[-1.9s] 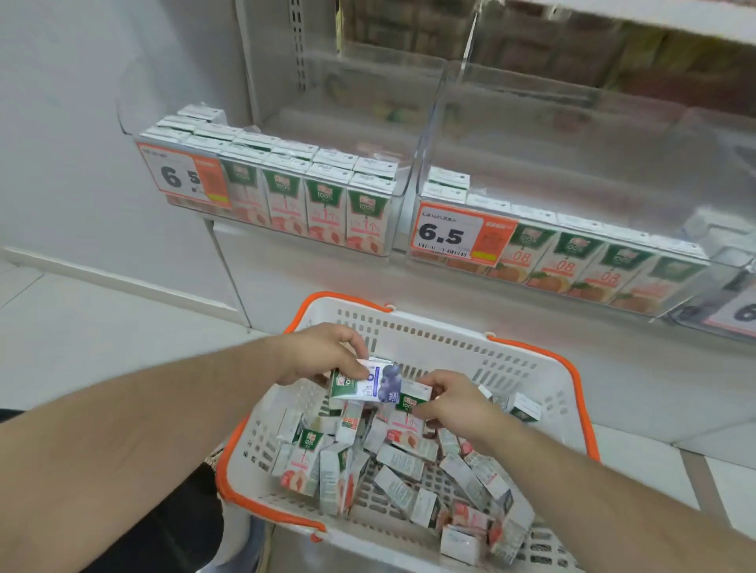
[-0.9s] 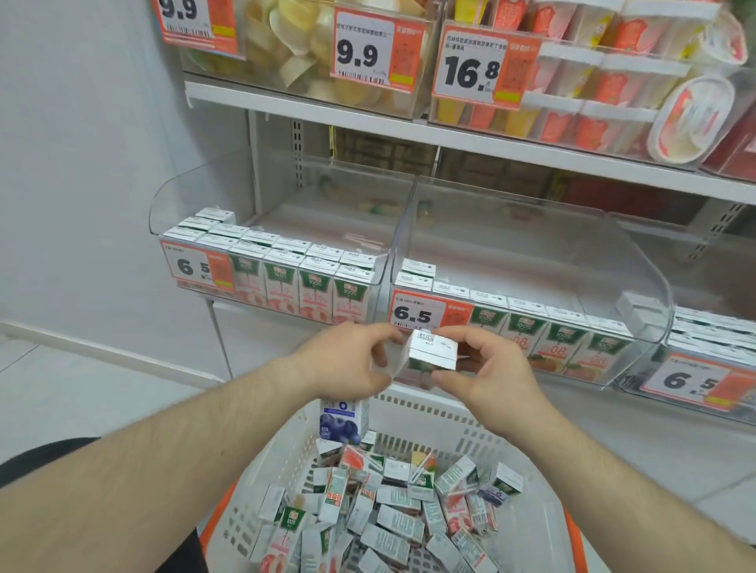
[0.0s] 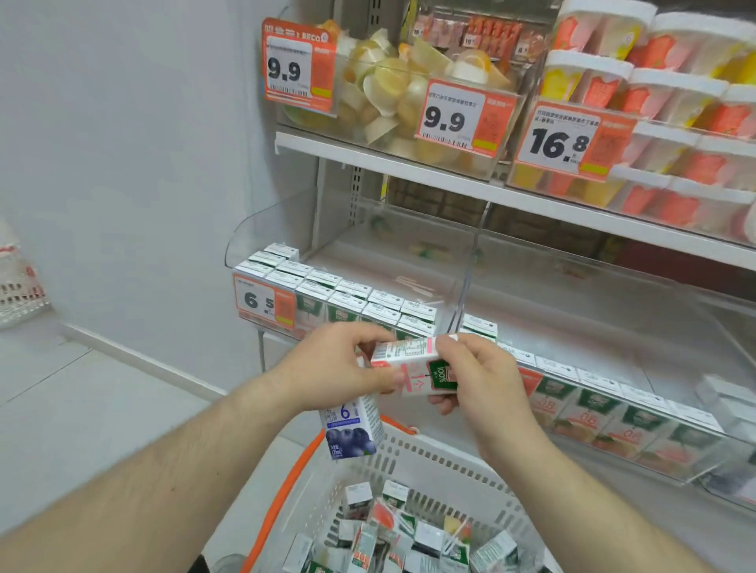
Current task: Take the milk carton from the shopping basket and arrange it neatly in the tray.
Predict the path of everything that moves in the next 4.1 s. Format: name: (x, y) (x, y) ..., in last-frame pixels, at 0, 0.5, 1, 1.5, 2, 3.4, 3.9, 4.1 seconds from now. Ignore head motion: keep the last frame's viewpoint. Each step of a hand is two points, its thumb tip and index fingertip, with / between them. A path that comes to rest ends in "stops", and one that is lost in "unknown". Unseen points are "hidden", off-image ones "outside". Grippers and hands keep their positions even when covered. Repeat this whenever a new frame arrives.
purple grape juice carton: (351, 425) (295, 329) (289, 325) (293, 325) (289, 321) (603, 423) outside outside
pink peach juice carton: (416, 366) (349, 249) (314, 261) stops
left hand: (407, 378)/(407, 352) (288, 284)/(287, 272) (284, 281)/(264, 287) (284, 280)/(266, 286) (283, 272)/(266, 282) (577, 486)/(559, 403) (710, 475)/(735, 446) outside
right hand: (436, 341)/(427, 359) (362, 220)/(363, 242) (301, 251)/(317, 260) (311, 262)/(309, 271) (303, 264)/(311, 276) (560, 437)/(588, 403) (691, 449)/outside outside

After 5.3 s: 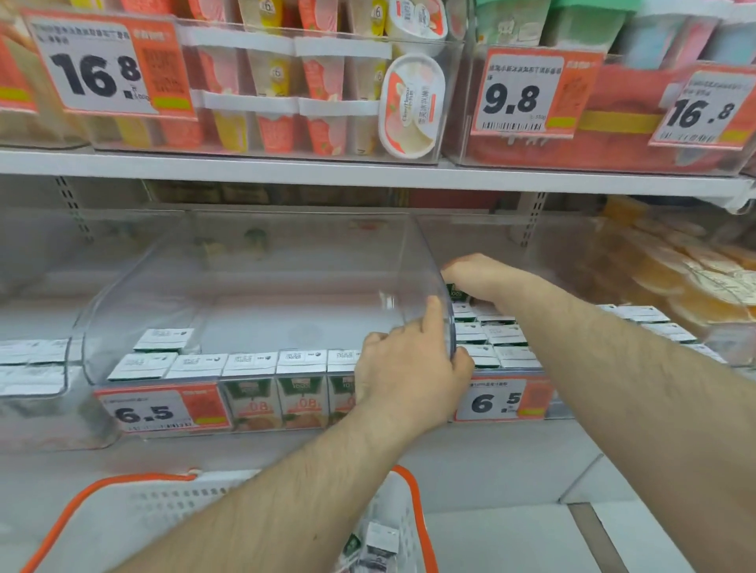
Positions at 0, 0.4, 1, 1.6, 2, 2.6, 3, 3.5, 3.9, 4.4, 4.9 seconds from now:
purple grape juice carton: (379, 546) (379, 546) (379, 546) (379, 546) hidden hidden hidden (362, 546) (327, 532) (280, 534) (292, 444)
pink peach juice carton: (331, 552) (331, 552) (331, 552) (331, 552) (331, 552) (331, 552) (335, 554) (329, 533) (267, 552) outside (244, 535)
left hand: (457, 335)/(436, 292) (457, 336)/(433, 293) (462, 336)/(435, 280) (227, 563)/(238, 551) outside (338, 568)/(332, 521) outside/(326, 541) (330, 552)/(320, 517) (254, 562)/(273, 504) outside/(269, 551) (299, 482)/(289, 435)
right hand: (427, 278)/(438, 289) (454, 293)/(459, 297) (466, 246)/(464, 275) (282, 504)/(301, 541) (334, 553)/(342, 532) (377, 552)/(369, 517) (373, 564)/(367, 525) (380, 551)/(367, 515) (336, 531)/(313, 514) (302, 534)/(261, 513) (297, 457)/(265, 397)

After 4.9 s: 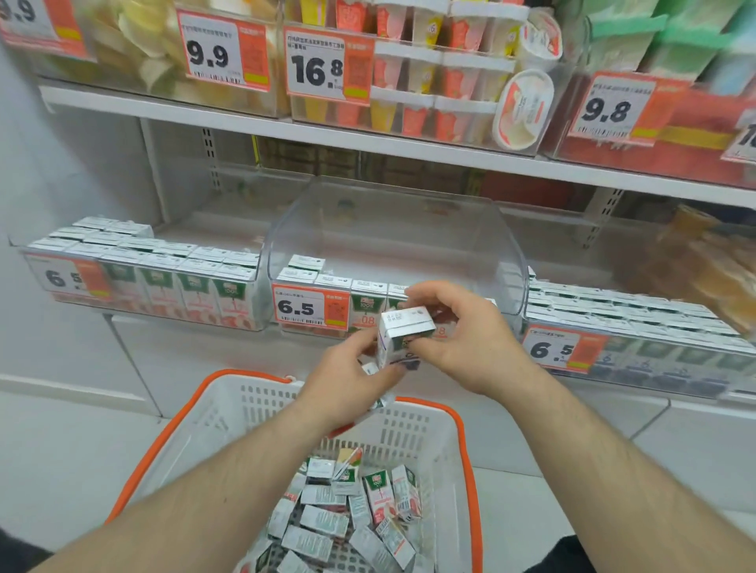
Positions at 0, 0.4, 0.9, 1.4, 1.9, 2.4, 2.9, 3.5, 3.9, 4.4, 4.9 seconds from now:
purple grape juice carton: (404, 337) (454, 310) (583, 296) (602, 250) (548, 277) (544, 276) (550, 277) (550, 277) (550, 277) hidden hidden
pink peach juice carton: (371, 384) (427, 352) (488, 321) hidden hidden hidden (446, 332) (337, 337) (249, 284) (166, 226) (166, 209)
left hand: (405, 364)/(402, 332) (446, 339)/(460, 293) (497, 303)/(503, 271) (532, 290)/(509, 294) (523, 296)/(507, 298) (523, 295)/(510, 301) (464, 287)/(468, 292) (291, 333)/(340, 296) (272, 317)/(256, 275) (193, 251)/(161, 217) (113, 250)/(54, 259)
right hand: (411, 342)/(401, 295) (434, 339)/(470, 261) (613, 277)/(590, 286) (610, 222)/(620, 241) (534, 269)/(541, 273) (542, 251)/(551, 266) (491, 280)/(481, 297) (340, 367)/(340, 306) (324, 321)/(312, 282) (151, 247)/(180, 181) (162, 207)/(169, 195)

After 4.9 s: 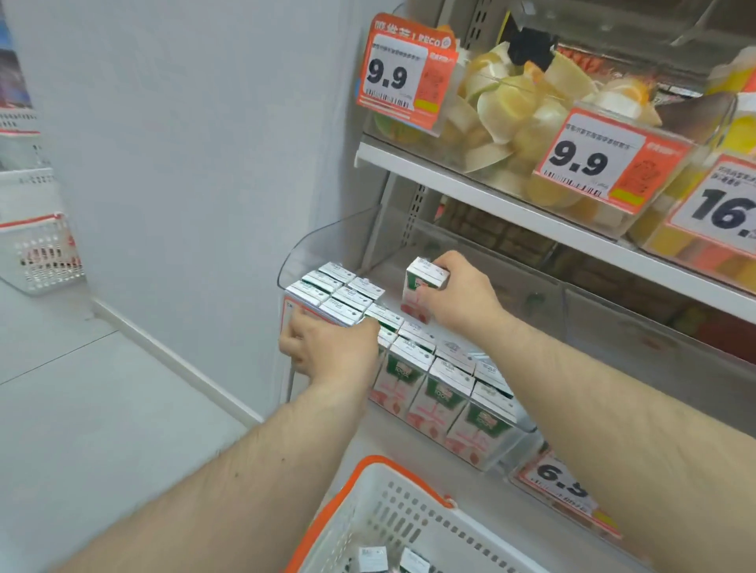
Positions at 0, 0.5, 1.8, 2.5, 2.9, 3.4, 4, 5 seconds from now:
pink peach juice carton: (423, 288) (393, 305) stops
left hand: (368, 323)/(305, 308) (367, 330)/(309, 307) (456, 478)/(456, 443) outside outside outside (578, 491)/(581, 516) outside
right hand: (421, 285)/(429, 273) (411, 317)/(402, 314) (480, 482)/(479, 488) outside outside outside outside outside/(652, 559)

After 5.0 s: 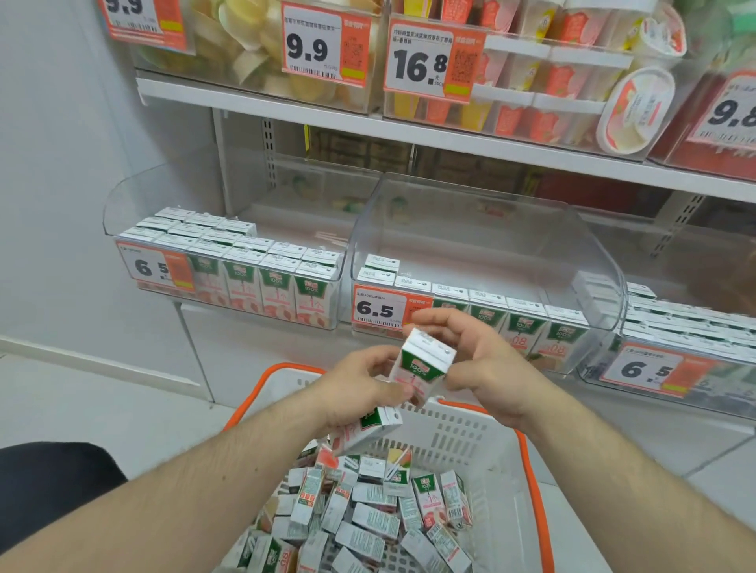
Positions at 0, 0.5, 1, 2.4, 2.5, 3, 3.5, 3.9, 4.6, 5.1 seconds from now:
pink peach juice carton: (419, 367) (343, 250) (260, 185) (267, 235) stops
pink peach juice carton: (367, 429) (302, 311) (209, 262) (207, 269) (205, 266) (174, 255) (191, 251) (209, 243) (218, 247) (227, 248)
left hand: (413, 392)/(419, 365) (345, 288)/(346, 245) (236, 225)/(226, 205) (237, 249)/(229, 249) (234, 246)/(228, 244) (198, 209)/(206, 212) (173, 188)/(233, 227) (265, 279)/(256, 229) (286, 273)/(259, 235) (289, 292)/(264, 230)
right hand: (436, 393)/(407, 326) (338, 285)/(358, 229) (247, 160)/(262, 162) (257, 235)/(271, 256) (257, 238)/(276, 259) (231, 170)/(251, 197) (205, 301)/(225, 267) (251, 311)/(253, 222) (280, 290)/(268, 251) (265, 293)/(249, 233)

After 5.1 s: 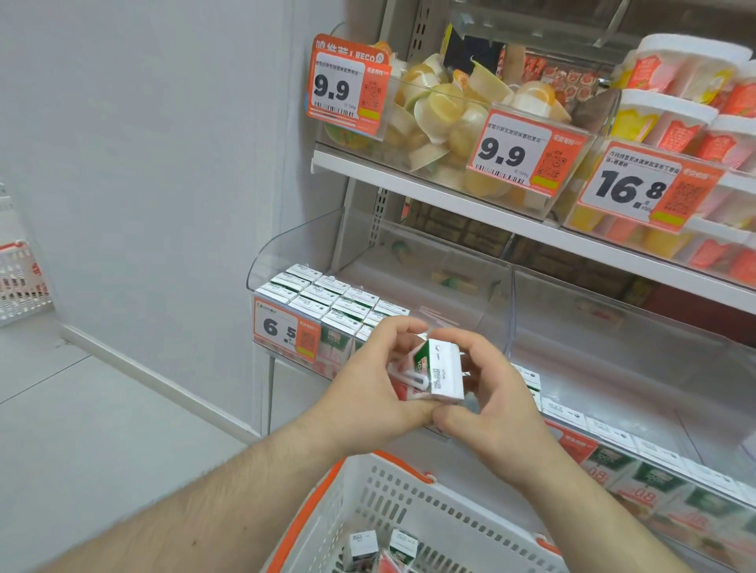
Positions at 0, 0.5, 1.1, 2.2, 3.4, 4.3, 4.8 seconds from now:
pink peach juice carton: (432, 371) (430, 338) (436, 311) (419, 322) stops
left hand: (452, 412)/(434, 333) (417, 357)/(419, 320) (403, 346)/(360, 300) (413, 368)/(376, 305) (399, 560)/(410, 532) outside outside/(398, 507)
right hand: (435, 413)/(424, 337) (398, 350)/(446, 317) (426, 287)/(441, 297) (412, 321)/(420, 331) (444, 522)/(432, 526) outside outside/(475, 545)

